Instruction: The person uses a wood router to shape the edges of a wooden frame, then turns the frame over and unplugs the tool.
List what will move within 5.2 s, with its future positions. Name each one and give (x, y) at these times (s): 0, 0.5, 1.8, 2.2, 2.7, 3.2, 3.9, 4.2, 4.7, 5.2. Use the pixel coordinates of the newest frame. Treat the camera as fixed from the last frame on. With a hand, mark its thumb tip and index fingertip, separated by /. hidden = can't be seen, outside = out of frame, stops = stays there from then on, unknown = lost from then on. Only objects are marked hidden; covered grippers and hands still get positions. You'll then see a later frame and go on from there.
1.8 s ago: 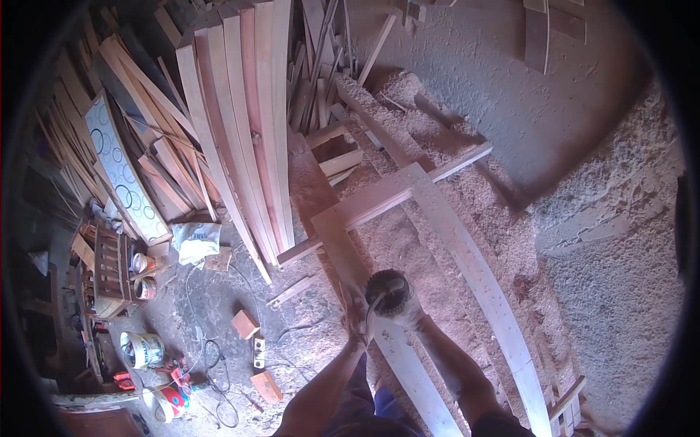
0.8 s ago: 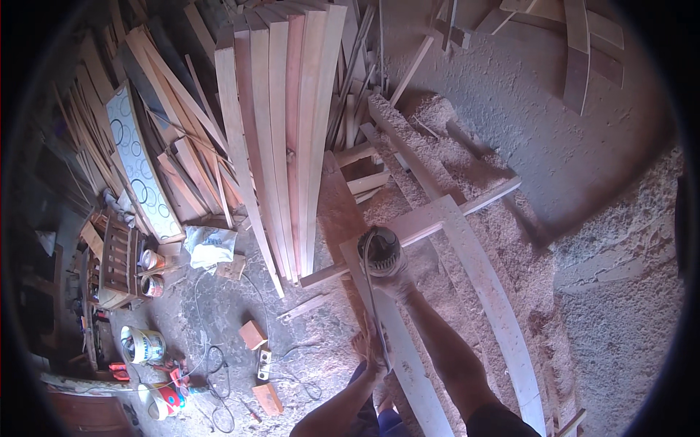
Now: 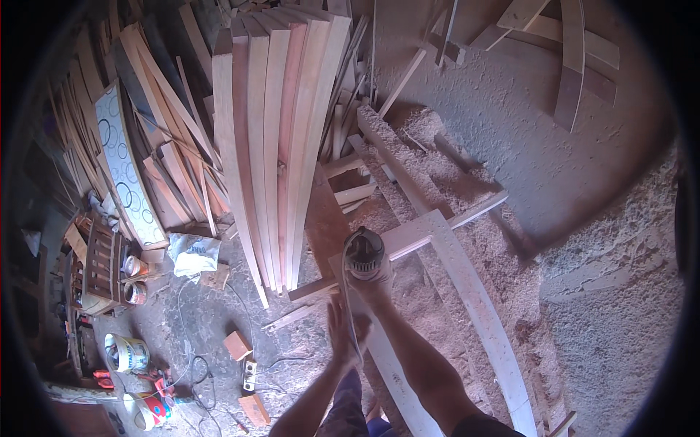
handheld wood router: (365, 256) (370, 255) (401, 364) (406, 385) (427, 427) outside outside (432, 436) (420, 403) (402, 362)
left hand: (371, 324)/(344, 296) (359, 285)/(358, 240) (401, 385)/(402, 359) (414, 407)/(412, 383) outside/(426, 420) outside (411, 422)/(401, 404) (411, 424)/(404, 408) (407, 425)/(398, 408) (408, 427)/(407, 417)
right hand: (346, 270)/(364, 250) (349, 277)/(364, 249) (400, 397)/(402, 359) (404, 412)/(415, 381) outside/(437, 423) outside outside outside/(441, 423) (406, 420)/(424, 392) (392, 382)/(410, 355)

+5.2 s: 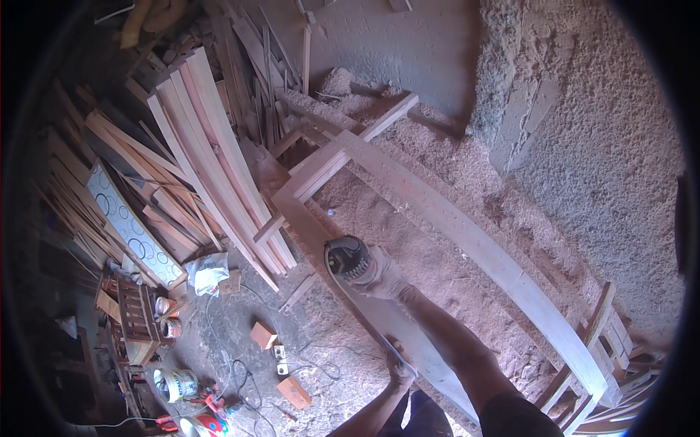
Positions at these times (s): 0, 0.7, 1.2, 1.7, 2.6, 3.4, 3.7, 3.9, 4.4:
handheld wood router: (351, 261) (388, 299) (406, 338) (439, 351) (501, 412) (530, 435) (526, 431) (520, 427) (495, 395)
left hand: (399, 342)/(399, 333) (392, 361)/(379, 347) (429, 366)/(414, 338) (458, 380)/(447, 351) (510, 424)/(499, 405) (508, 427)/(485, 414) (489, 407)/(468, 400) (485, 409)/(467, 402) (481, 412)/(465, 401)
right hand: (352, 286)/(354, 251) (386, 332)/(387, 280) (414, 372)/(418, 330) (441, 383)/(445, 345) (494, 430)/(503, 398) outside/(530, 425) outside/(526, 424) (506, 435)/(520, 419) (483, 408)/(486, 389)

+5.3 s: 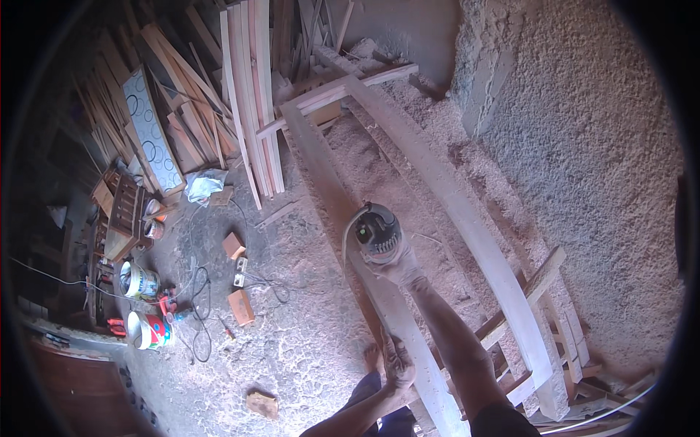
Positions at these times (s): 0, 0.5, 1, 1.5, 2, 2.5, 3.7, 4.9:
handheld wood router: (377, 235) (381, 233) (429, 335) (453, 380) (468, 409) (468, 406) (448, 363) (412, 284)
left hand: (400, 344)/(382, 328) (391, 297)/(357, 268) (426, 344)/(426, 326) (456, 394)/(444, 369) (453, 411)/(447, 393) (460, 415)/(450, 402) (404, 358)/(390, 342) (398, 291)/(399, 274)
right hand: (364, 264)/(377, 233) (365, 268)/(377, 231) (413, 363)/(422, 315) (434, 400)/(448, 360) (450, 421)/(457, 399) (450, 419)/(455, 400) (426, 383)/(436, 354) (393, 317)/(400, 273)

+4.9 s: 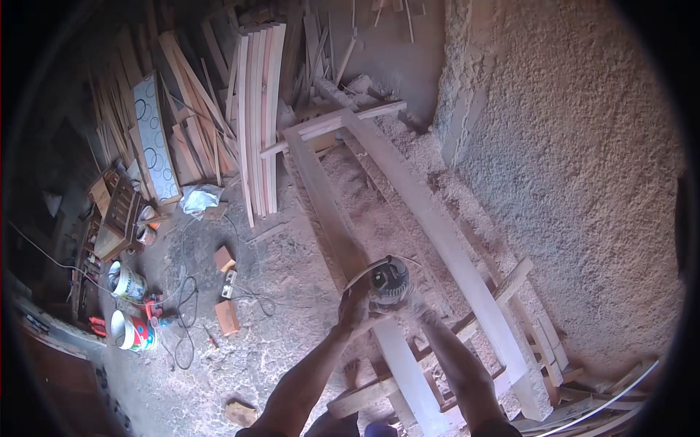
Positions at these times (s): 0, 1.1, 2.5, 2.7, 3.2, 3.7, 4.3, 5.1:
handheld wood router: (388, 284) (364, 345) (225, 266) (201, 269) (169, 294) (167, 340) (220, 361) (220, 340)
white power plug on cord: (229, 285) (229, 285) (229, 285) (229, 285) (229, 285) (229, 285) (229, 285) (246, 282)
left hand: (376, 288)/(377, 277) (315, 327)/(324, 322) (140, 369)/(145, 370) (176, 368)/(189, 373) (171, 297)/(182, 296) (168, 335)/(174, 333) (217, 354)/(225, 355) (214, 333)/(226, 337)
right hand: (372, 314)/(378, 276) (362, 391)/(370, 351) (222, 284)/(226, 278) (203, 281)/(205, 278) (174, 302)/(174, 301) (175, 320)/(182, 321) (231, 285)/(235, 281) (247, 285)/(245, 281)

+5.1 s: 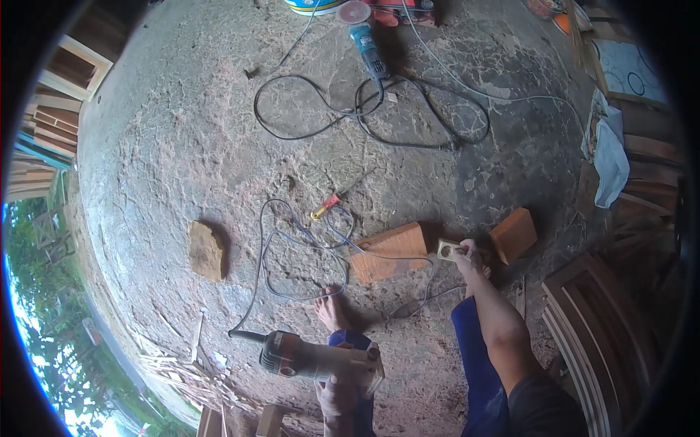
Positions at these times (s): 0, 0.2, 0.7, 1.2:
handheld wood router: (320, 362) (321, 363) (331, 357) (312, 423)
white power plug on cord: (458, 252) (457, 252) (455, 255) (365, 289)
left hand: (333, 378)/(335, 349) (336, 378)/(332, 349) (351, 373)/(347, 343) outside/(327, 414)
right hand: (453, 250)/(460, 244) (452, 250)/(458, 245) (454, 254)/(457, 247) (371, 303)/(374, 260)

